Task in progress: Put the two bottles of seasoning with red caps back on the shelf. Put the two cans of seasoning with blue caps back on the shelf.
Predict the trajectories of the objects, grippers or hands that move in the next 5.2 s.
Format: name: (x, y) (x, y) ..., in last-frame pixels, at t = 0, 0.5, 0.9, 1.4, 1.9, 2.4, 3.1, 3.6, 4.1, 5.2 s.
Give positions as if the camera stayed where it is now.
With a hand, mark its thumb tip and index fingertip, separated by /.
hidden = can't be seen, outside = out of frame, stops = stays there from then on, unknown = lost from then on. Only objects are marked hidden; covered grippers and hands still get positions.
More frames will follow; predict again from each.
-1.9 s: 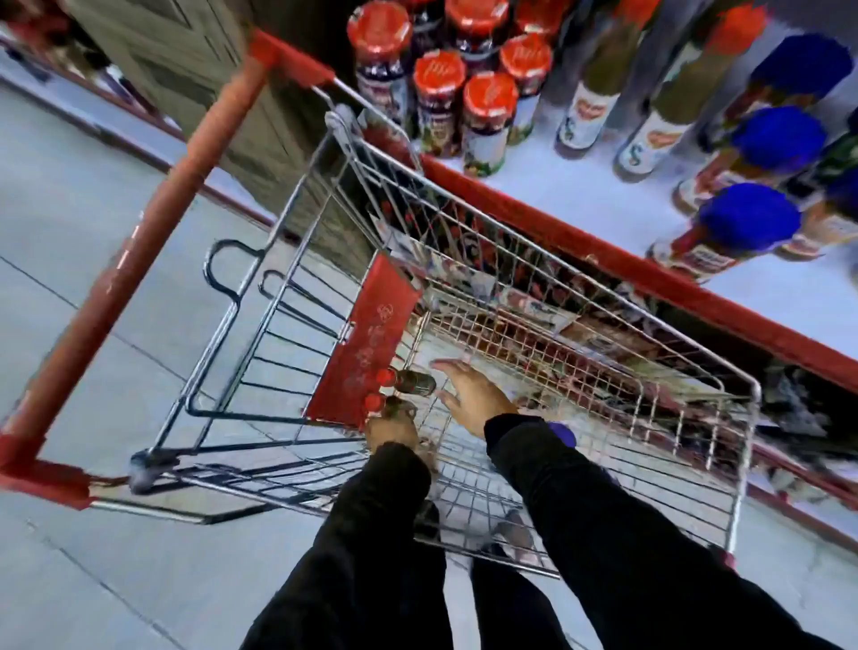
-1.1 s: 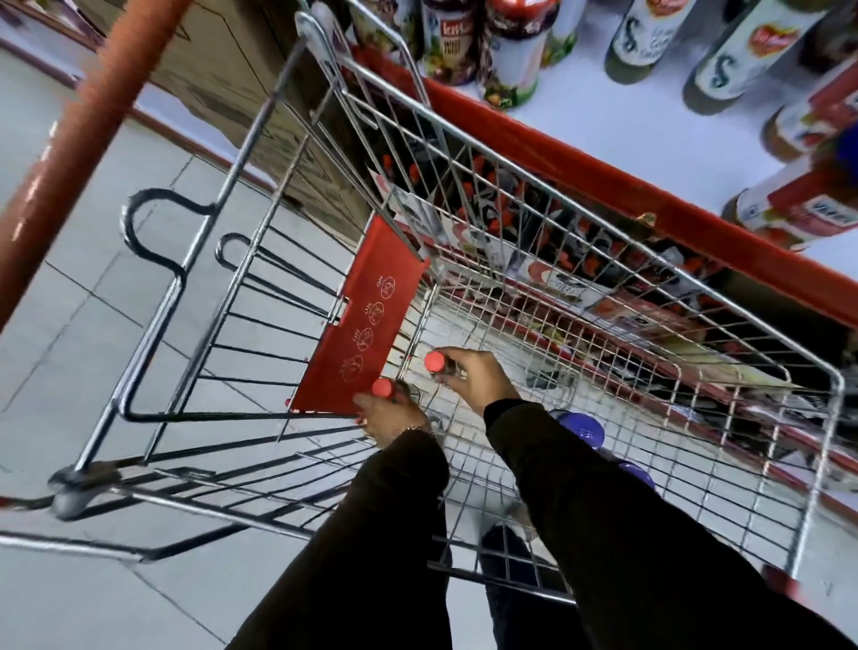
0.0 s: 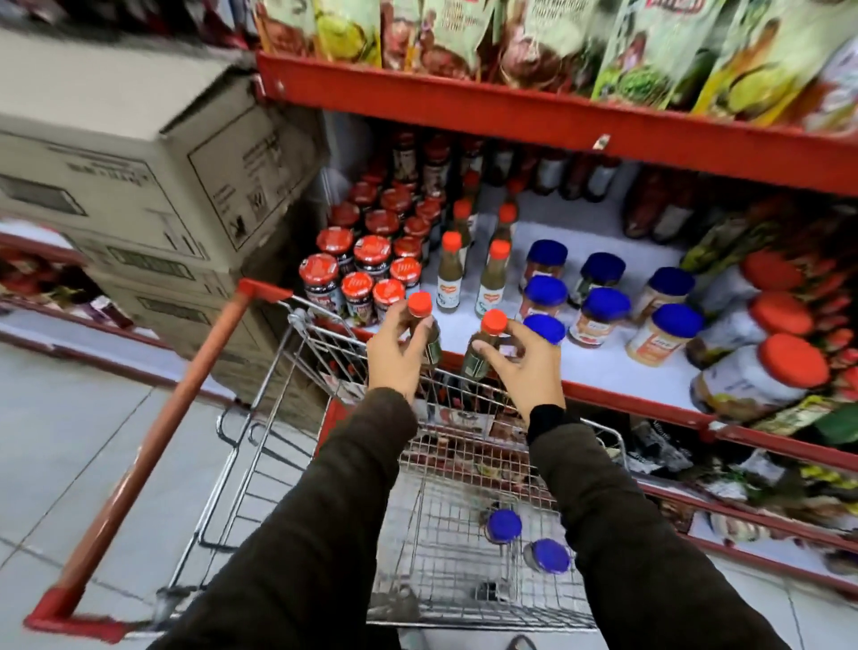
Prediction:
red-capped green sauce bottle: (424, 327) (438, 309) (437, 307) (432, 312) stops
red-capped green sauce bottle: (484, 346) (489, 321) (487, 322) stops
blue-lidded jar of dark seasoning: (501, 525) (501, 525) (501, 525) (501, 525) (501, 525) (501, 531) (515, 493) (586, 426) (616, 356) (607, 351)
blue-lidded jar of orange seasoning: (546, 556) (546, 556) (546, 556) (546, 556) (546, 556) (548, 541) (578, 513) (658, 449) (684, 370) (669, 371)
left hand: (427, 321)/(421, 306) (441, 298)/(437, 284) (443, 302)/(437, 288) (462, 390)/(449, 356) (493, 525)/(480, 487) (492, 549)/(496, 519) (518, 510)/(501, 484) (589, 446)/(559, 410) (619, 378)/(595, 344) (514, 354)/(493, 325)
right hand: (475, 343)/(487, 330) (482, 315)/(492, 304) (480, 317)/(496, 308) (509, 400)/(512, 389) (581, 551)/(584, 529) (543, 564)/(548, 534) (566, 535)/(580, 501) (650, 469)/(666, 439) (677, 387)/(696, 360) (584, 348)/(628, 309)

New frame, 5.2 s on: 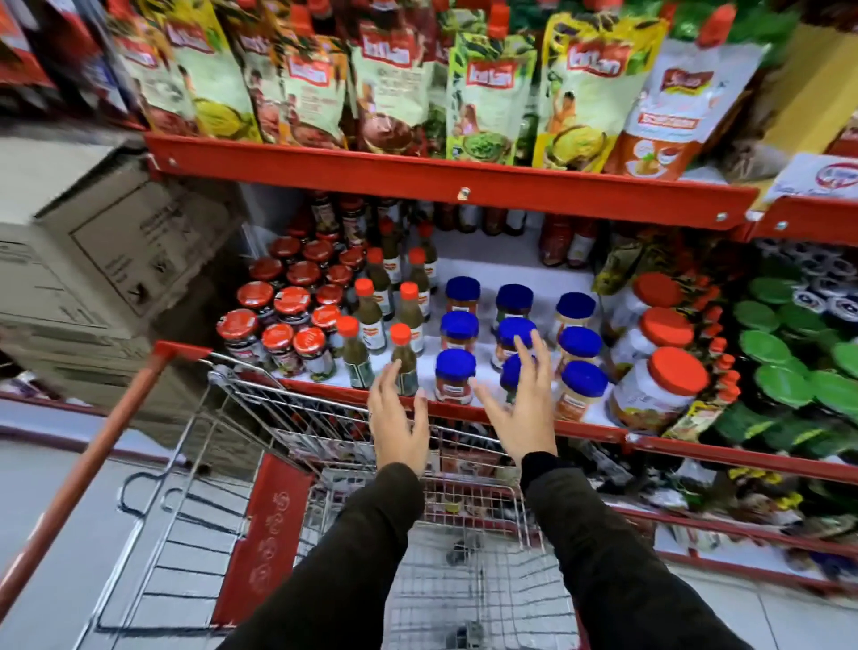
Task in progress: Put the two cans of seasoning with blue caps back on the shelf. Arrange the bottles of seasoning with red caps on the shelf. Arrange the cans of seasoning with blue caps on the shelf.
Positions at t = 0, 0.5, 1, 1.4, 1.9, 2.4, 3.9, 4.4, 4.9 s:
left hand: (418, 390)/(398, 363) (356, 340)/(348, 323) (365, 338)/(346, 334) (357, 345)/(350, 328) (356, 352)/(353, 334) (359, 351)/(350, 334) (503, 371)/(505, 371) (507, 404)/(512, 408) (570, 371)/(583, 376)
right hand: (476, 378)/(517, 337) (384, 346)/(406, 330) (395, 352)/(396, 327) (393, 350)/(398, 332) (392, 352)/(398, 334) (391, 355)/(401, 333) (562, 366)/(530, 366) (587, 396)/(557, 403) (629, 391)/(597, 388)

